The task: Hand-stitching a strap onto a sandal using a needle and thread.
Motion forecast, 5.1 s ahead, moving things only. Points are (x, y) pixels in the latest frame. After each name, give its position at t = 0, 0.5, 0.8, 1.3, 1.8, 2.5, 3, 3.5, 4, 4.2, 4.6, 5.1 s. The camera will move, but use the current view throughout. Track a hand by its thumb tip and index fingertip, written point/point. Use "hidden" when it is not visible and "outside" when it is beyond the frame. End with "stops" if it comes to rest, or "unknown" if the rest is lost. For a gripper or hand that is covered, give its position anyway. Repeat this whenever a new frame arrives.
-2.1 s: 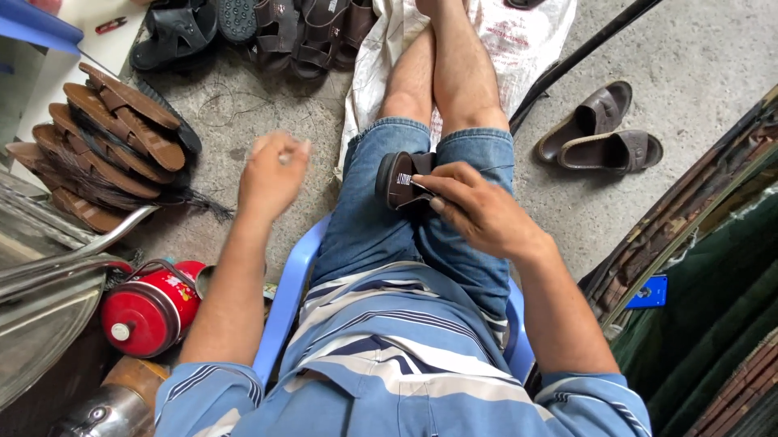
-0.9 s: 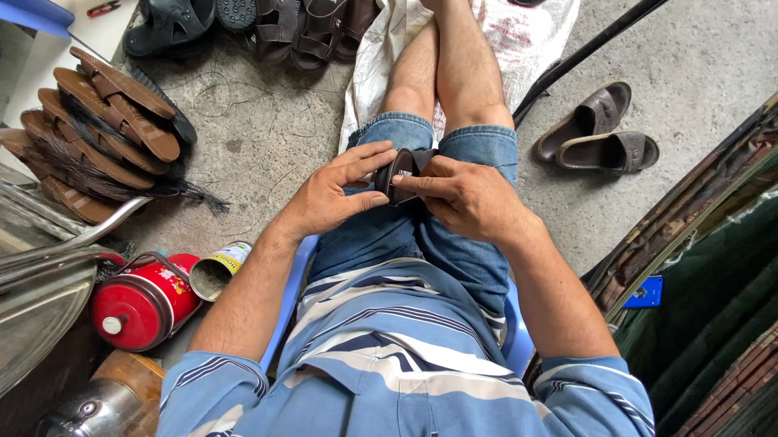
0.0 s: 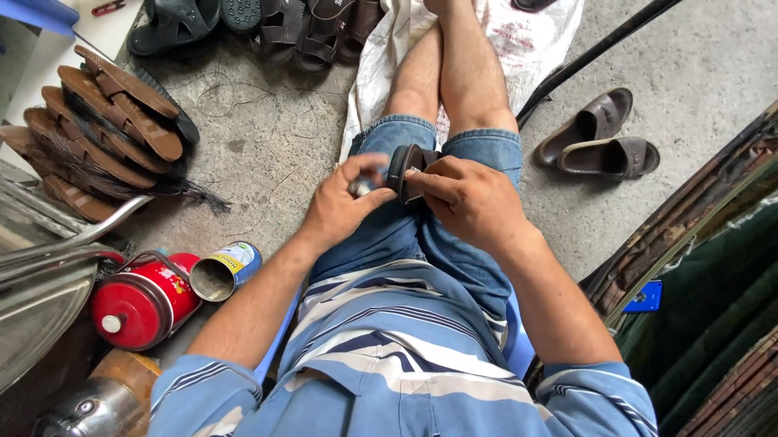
dark brown slide sandal with white logo: (407, 169) (407, 173) (410, 180) (401, 185) (411, 190) (409, 183) (415, 186) (404, 185) (397, 186) (393, 185) (411, 185) (406, 183)
stitching awl needle: (412, 178) (406, 183) (408, 201) (389, 207) (436, 201) (407, 217) (630, 158) (428, 203) (414, 193) (411, 191) (432, 216) (418, 198)
thin dark thread: hidden hidden (377, 213) (373, 209) (413, 210) (391, 217) (482, 186) hidden hidden hidden hidden hidden
left hand: (392, 194)/(384, 158) (351, 207)/(355, 189) (346, 232)/(353, 226) (368, 224)/(365, 196) (393, 219)/(398, 189) (390, 219)/(394, 210) (384, 226)/(386, 221) (360, 213)/(370, 197) (345, 253)/(361, 233) (367, 218)/(365, 187) (335, 188)/(352, 171) (372, 199)/(382, 155)
right hand: (428, 187)/(408, 177) (427, 192)/(408, 180) (422, 209)/(405, 197) (403, 216)/(385, 204) (462, 211)/(427, 189) (403, 217)/(409, 222) (692, 146)/(681, 143) (424, 205)/(416, 187) (399, 186)/(392, 177) (400, 189)/(392, 180) (410, 216)/(404, 203) (427, 207)/(405, 189)

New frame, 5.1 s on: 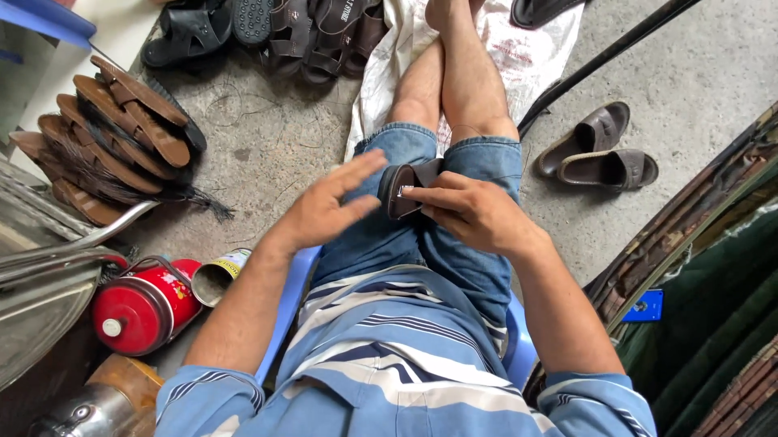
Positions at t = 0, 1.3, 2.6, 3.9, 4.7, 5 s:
dark brown slide sandal with white logo: (406, 186) (403, 186) (410, 193) (414, 193) (392, 198) (393, 192)
stitching awl needle: (417, 200) (406, 199) (440, 191) (692, 162) (419, 187) (421, 193)
thin dark thread: hidden hidden (420, 209) (497, 183) hidden hidden
left hand: (373, 203)/(383, 160) (378, 215)/(374, 175) (399, 214)/(399, 179) (380, 216)/(381, 207) (300, 214)/(322, 220) (367, 230)/(362, 184)
right hand: (425, 210)/(405, 192) (415, 209)/(403, 199) (462, 209)/(433, 179) (734, 134)/(740, 110) (395, 187)/(390, 177) (403, 195)/(397, 186)

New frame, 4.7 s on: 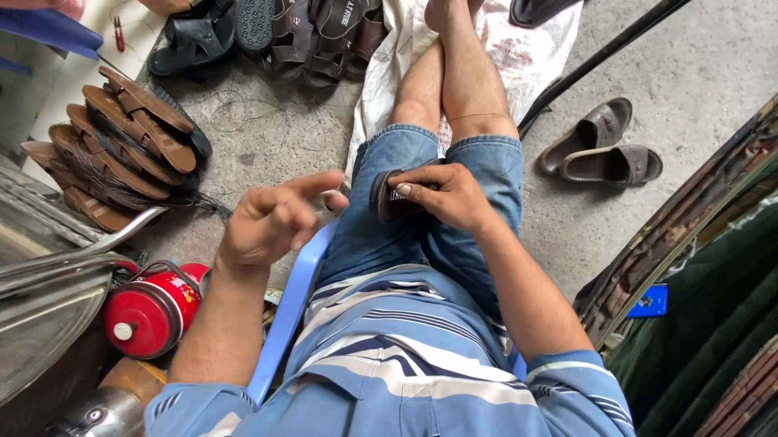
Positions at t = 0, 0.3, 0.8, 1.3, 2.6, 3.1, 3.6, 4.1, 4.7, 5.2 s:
dark brown slide sandal with white logo: (394, 197) (395, 190) (406, 187) (409, 185) (410, 187) (404, 190) (409, 189) (422, 189) (414, 187) (415, 195)
stitching awl needle: (421, 186) (422, 191) (436, 195) (416, 191) (411, 190) (398, 198) (422, 202) (451, 205) (411, 211) (689, 176)
thin dark thread: hidden hidden hidden hidden hidden (381, 198) (400, 202) (421, 208) (398, 209) (490, 196)
left hand: (304, 214)/(325, 219) (370, 228)/(364, 183) (347, 185)/(360, 180) (388, 204)/(398, 163) (383, 207)/(384, 188) (376, 201)/(379, 187) (372, 211)/(400, 189) (406, 192)/(411, 185) (390, 221)/(396, 215) (378, 229)/(383, 215)
right hand: (397, 186)/(391, 176) (405, 194)/(398, 185) (422, 197)/(416, 181) (425, 195)/(401, 181) (430, 202)/(418, 189) (413, 210)/(400, 195) (441, 221)/(414, 194) (438, 219)/(436, 162) (405, 218)/(406, 210) (736, 139)/(731, 128)

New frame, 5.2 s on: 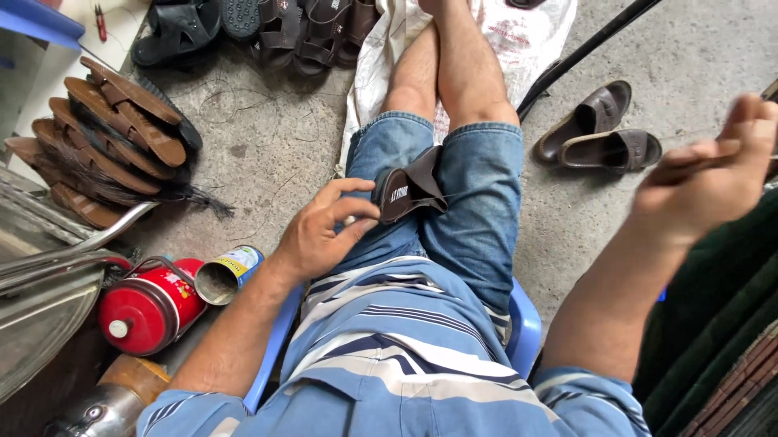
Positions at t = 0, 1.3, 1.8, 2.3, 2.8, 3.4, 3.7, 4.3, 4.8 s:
dark brown slide sandal with white logo: (408, 188) (389, 186) (421, 153) (414, 148) (427, 144) stops
stitching awl needle: (693, 165) (414, 193) (436, 194) (458, 212) (444, 180) (424, 181) (420, 181) (420, 184) (411, 180)
thin dark thread: (486, 187) (499, 159) (458, 193) hidden hidden hidden hidden hidden hidden
left hand: (371, 223)/(376, 209) (354, 199)/(366, 181) (398, 215)/(394, 156) (362, 190)/(368, 160) (406, 191)/(403, 143) (401, 201)/(403, 152) (401, 202)/(403, 152) (409, 204)/(411, 157) (370, 200)/(375, 188)
right hand: (743, 126)/(738, 114) (391, 185)/(386, 176) (419, 199)/(415, 188) (443, 223)/(436, 195) (459, 187)/(436, 175) (436, 185)/(408, 175) (432, 185)/(404, 174) (439, 189)/(416, 182) (434, 188)/(416, 182)

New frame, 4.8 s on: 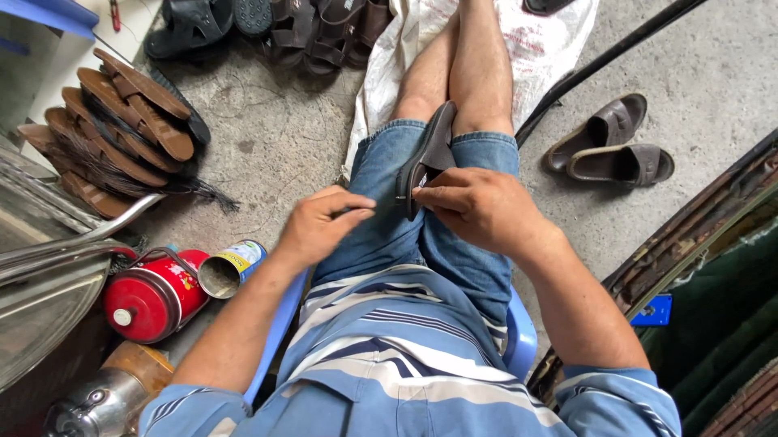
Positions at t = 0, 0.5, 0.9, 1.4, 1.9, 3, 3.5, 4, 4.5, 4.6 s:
stitching awl needle: (411, 198) (407, 203) (404, 205) (407, 211) (449, 186) (687, 154) (428, 202) (425, 205) (445, 195) (435, 196)
thin dark thread: hidden hidden (394, 206) (412, 199) (430, 192) (533, 157) (501, 168) (490, 164) hidden hidden
left hand: (369, 214)/(375, 202) (353, 234)/(360, 228) (384, 219)/(389, 209) (378, 222)/(403, 196) (416, 210)/(419, 191) (388, 230)/(393, 220) (368, 227)/(378, 224) (384, 225)/(383, 188) (306, 162)/(294, 154) (335, 175)/(328, 151)
right hand: (434, 207)/(415, 200) (431, 209)/(413, 202) (417, 213)/(401, 203) (423, 217)/(397, 203) (482, 203)/(442, 179) (739, 116)/(737, 94) (421, 204)/(412, 198) (405, 200)/(402, 192) (456, 204)/(433, 178) (445, 207)/(425, 191)

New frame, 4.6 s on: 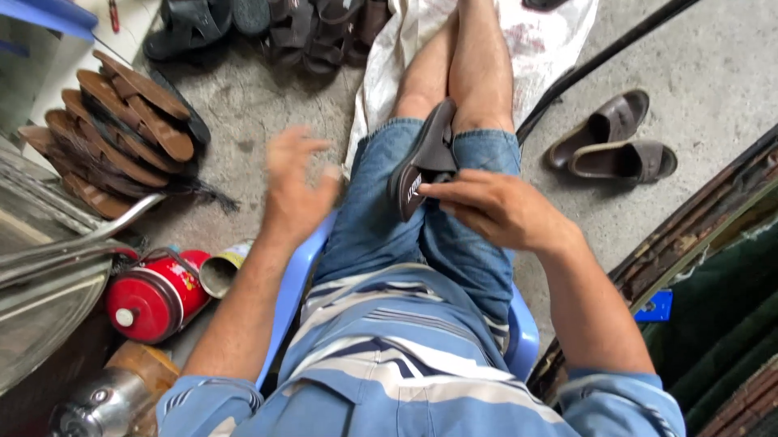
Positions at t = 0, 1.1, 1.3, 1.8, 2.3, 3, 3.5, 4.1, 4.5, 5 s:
stitching awl needle: (434, 197) (416, 201) (416, 200) (408, 204) (406, 228) (397, 217) (435, 206) (423, 211) (416, 223) (583, 159)
thin dark thread: hidden hidden hidden hidden (396, 228) (383, 216) (392, 213) (404, 209) (409, 214) (448, 199)
left hand: (334, 175)/(327, 152) (399, 213)/(402, 174) (404, 214)/(406, 174) (388, 223)/(386, 192) (388, 230)/(390, 219) (377, 222)/(364, 207) (372, 230)/(403, 204) (395, 216)/(398, 209) (390, 243)/(395, 238) (379, 235)/(377, 215)
right hand: (445, 207)/(424, 192) (438, 204)/(406, 194) (439, 209)/(410, 199) (426, 214)/(416, 210) (425, 233)/(414, 225) (414, 225)/(401, 214) (458, 226)/(420, 207) (413, 223)/(400, 206) (411, 236)/(420, 231) (581, 165)/(567, 162)

